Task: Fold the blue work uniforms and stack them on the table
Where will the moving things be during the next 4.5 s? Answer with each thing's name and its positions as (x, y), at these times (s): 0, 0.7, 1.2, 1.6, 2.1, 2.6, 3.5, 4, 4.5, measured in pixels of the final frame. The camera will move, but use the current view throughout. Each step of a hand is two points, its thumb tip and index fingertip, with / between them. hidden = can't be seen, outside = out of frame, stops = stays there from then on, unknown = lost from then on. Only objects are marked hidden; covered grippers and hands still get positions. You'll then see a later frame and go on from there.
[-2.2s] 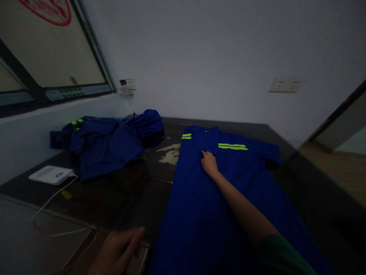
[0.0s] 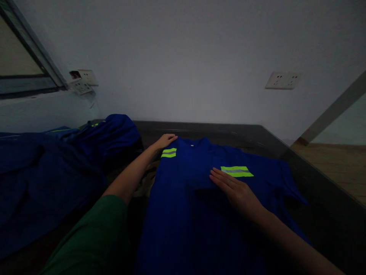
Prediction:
blue work shirt with reflective stripes: (209, 205) (210, 205) (214, 212) (214, 212) (214, 212) (214, 212) (210, 207) (216, 212) (215, 222)
left hand: (178, 138)/(175, 143) (168, 140)/(165, 145) (165, 156)/(164, 151) (168, 179)/(167, 165) (179, 149)/(175, 143) (178, 147)/(176, 140) (191, 155)/(191, 148) (184, 165)/(190, 165) (190, 194)/(192, 190)
right hand: (224, 186)/(206, 178) (219, 200)/(206, 193) (219, 199)/(206, 192) (217, 199)/(205, 192) (219, 195)/(202, 187) (219, 198)/(203, 190) (217, 158)/(218, 156) (201, 195)/(189, 188) (196, 193)/(192, 194)

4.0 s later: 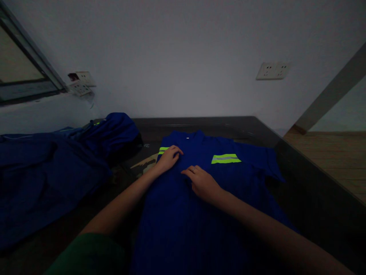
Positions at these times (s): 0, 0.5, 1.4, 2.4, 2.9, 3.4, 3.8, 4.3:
blue work shirt with reflective stripes: (206, 192) (205, 200) stops
left hand: (178, 155)/(184, 155) (182, 178)/(185, 176) (187, 180)/(186, 163) (183, 169)/(185, 160) (176, 147)/(171, 141) (181, 146)/(179, 140) (174, 143)/(169, 138) (173, 141)/(168, 135)
right hand: (192, 178)/(182, 174) (188, 178)/(185, 179) (194, 180)/(190, 179) (184, 194)/(182, 182) (184, 194)/(182, 181) (184, 192)/(181, 180) (184, 193)/(181, 180) (183, 189)/(181, 177)

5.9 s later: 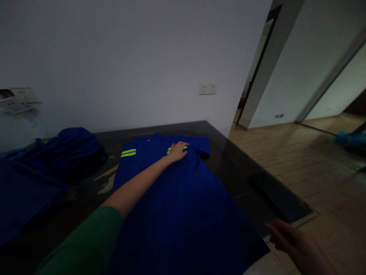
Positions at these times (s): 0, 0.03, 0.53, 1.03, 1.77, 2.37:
blue work shirt with reflective stripes: (172, 197) (172, 196) (171, 193) (158, 201) (158, 210) (156, 209)
left hand: (184, 152)/(188, 146) (190, 152)/(194, 145) (203, 147)/(203, 145) (151, 142)/(149, 137) (134, 162)/(136, 152) (146, 234)/(169, 228)
right hand: (264, 227)/(262, 232) (274, 231)/(271, 239) unknown

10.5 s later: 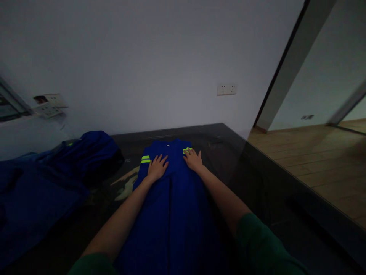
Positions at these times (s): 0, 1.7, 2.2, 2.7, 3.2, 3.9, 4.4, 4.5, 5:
blue work shirt with reflective stripes: (170, 199) (173, 216) (171, 209) (171, 211) (172, 209) (176, 223) (173, 238) (172, 237) (174, 234)
left hand: (168, 162)/(167, 156) (160, 183)/(166, 173) (154, 179)/(162, 173) (161, 181)/(168, 175) (163, 185)/(168, 181) outside outside outside outside
right hand: (185, 156)/(185, 151) outside (172, 179)/(170, 183) (176, 172)/(173, 176) (170, 175)/(167, 175) (169, 174)/(171, 173) stops

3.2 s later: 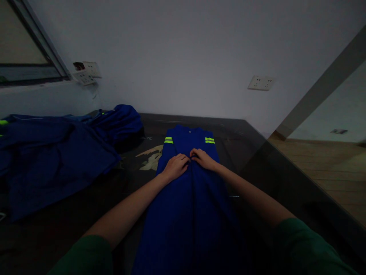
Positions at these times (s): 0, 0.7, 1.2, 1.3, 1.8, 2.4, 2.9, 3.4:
blue work shirt with reflective stripes: (190, 188) (191, 201) (194, 211) stops
left hand: (187, 166)/(191, 163) outside outside outside outside outside outside (217, 262)/(223, 231)
right hand: (193, 158)/(190, 158) (191, 158)/(192, 157) (192, 157)/(192, 157) (191, 158)/(192, 157) (191, 158)/(191, 157) (191, 158)/(191, 157) (191, 158)/(192, 156) (190, 166)/(190, 156)

